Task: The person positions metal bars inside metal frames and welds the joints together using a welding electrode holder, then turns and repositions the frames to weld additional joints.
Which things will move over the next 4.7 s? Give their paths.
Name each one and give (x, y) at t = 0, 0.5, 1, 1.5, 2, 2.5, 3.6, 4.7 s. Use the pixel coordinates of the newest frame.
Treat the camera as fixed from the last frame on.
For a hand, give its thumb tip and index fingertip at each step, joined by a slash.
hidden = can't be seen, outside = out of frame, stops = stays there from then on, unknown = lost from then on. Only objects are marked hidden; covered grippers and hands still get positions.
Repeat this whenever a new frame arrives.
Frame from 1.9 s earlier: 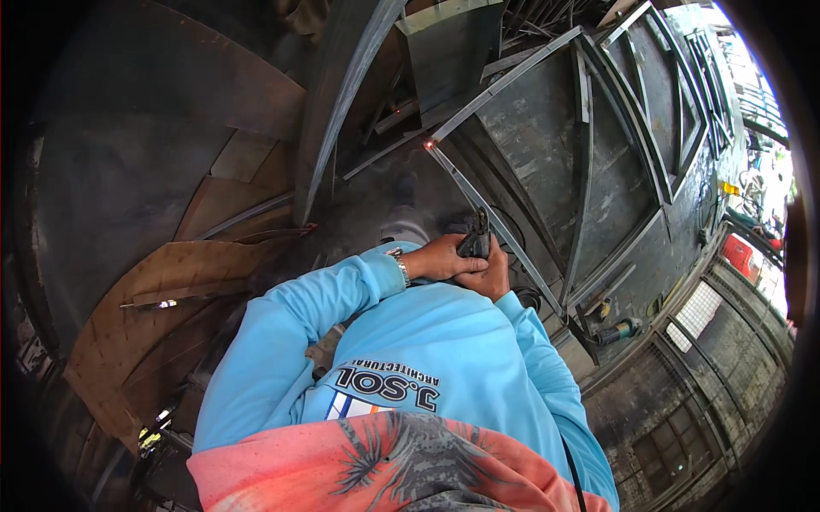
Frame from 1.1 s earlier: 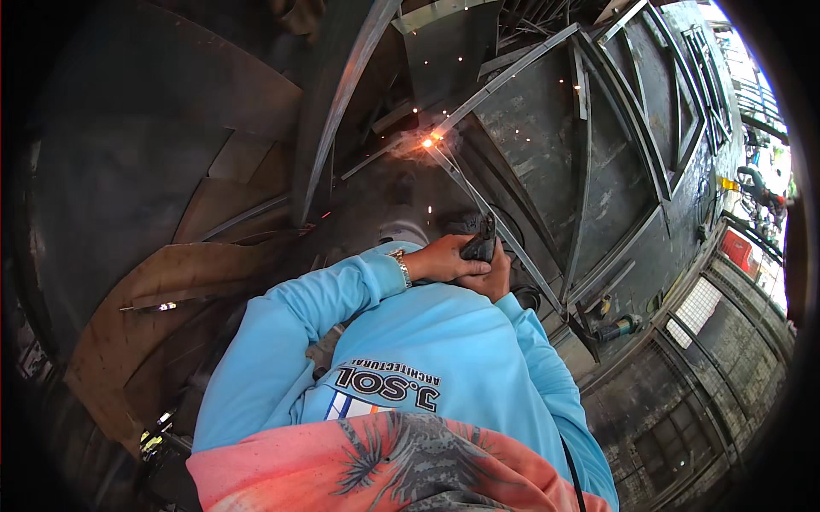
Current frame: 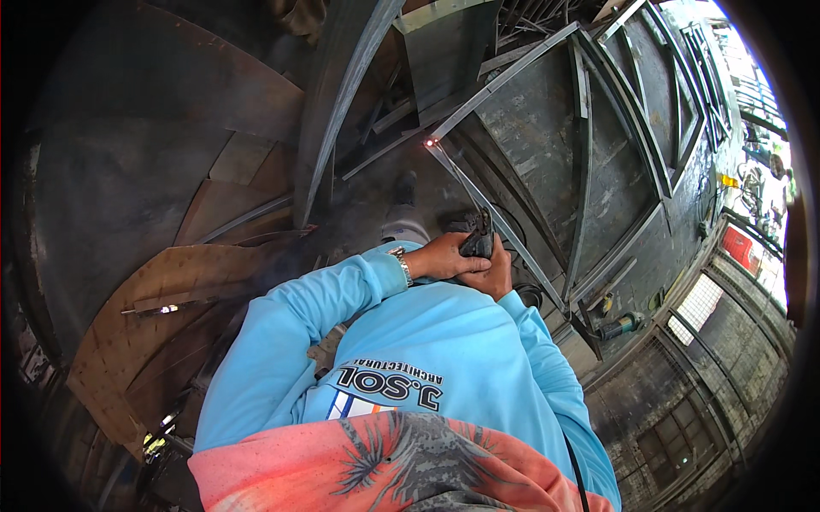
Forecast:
black welding electrode holder: (478, 239) (523, 237) (648, 232) (644, 112) (587, 90) stops
left hand: (487, 267)/(483, 254) (528, 264)/(528, 247) (631, 247)/(627, 210) (594, 72)/(590, 79) (591, 95)/(587, 97) (589, 94)/(584, 95) stops
right hand: (459, 263)/(476, 240) (492, 252)/(517, 235) (629, 237)/(626, 221) (614, 105)/(630, 108) (569, 91)/(583, 91) (564, 91)/(577, 91) (562, 91)/(574, 91) (557, 88)/(573, 91)

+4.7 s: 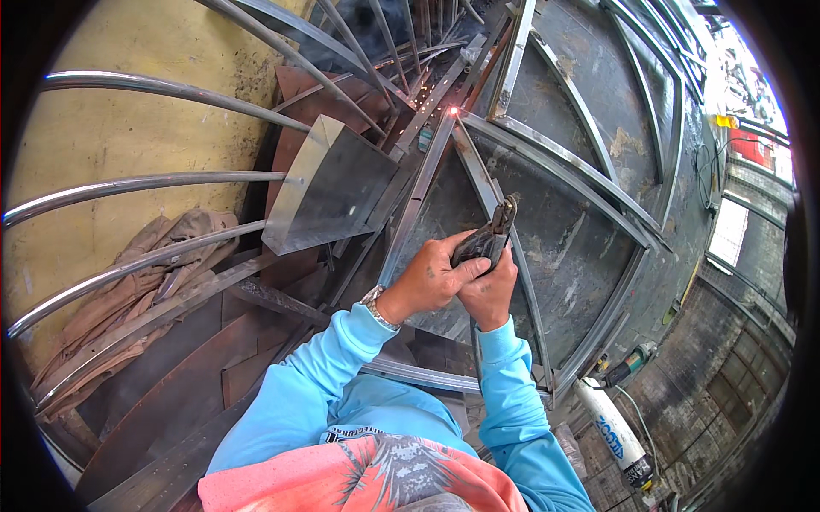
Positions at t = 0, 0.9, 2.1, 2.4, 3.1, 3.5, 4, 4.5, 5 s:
black welding electrode holder: (493, 237) (590, 351) (545, 485) (578, 478) (645, 328) (645, 320) (640, 316) (650, 310) (662, 318)
left hand: (488, 265)/(489, 243) (488, 314)/(488, 294) (430, 352)/(438, 344) (440, 361)/(441, 348) (522, 330)/(524, 320) stops
right hand: (455, 256)/(480, 237) (575, 362)/(574, 341) (538, 480)/(546, 477) (566, 471)/(582, 469) (628, 330)/(635, 330) (629, 321)/(635, 322) (622, 320)/(632, 319) (634, 317)/(643, 312) (643, 319)/(648, 318)

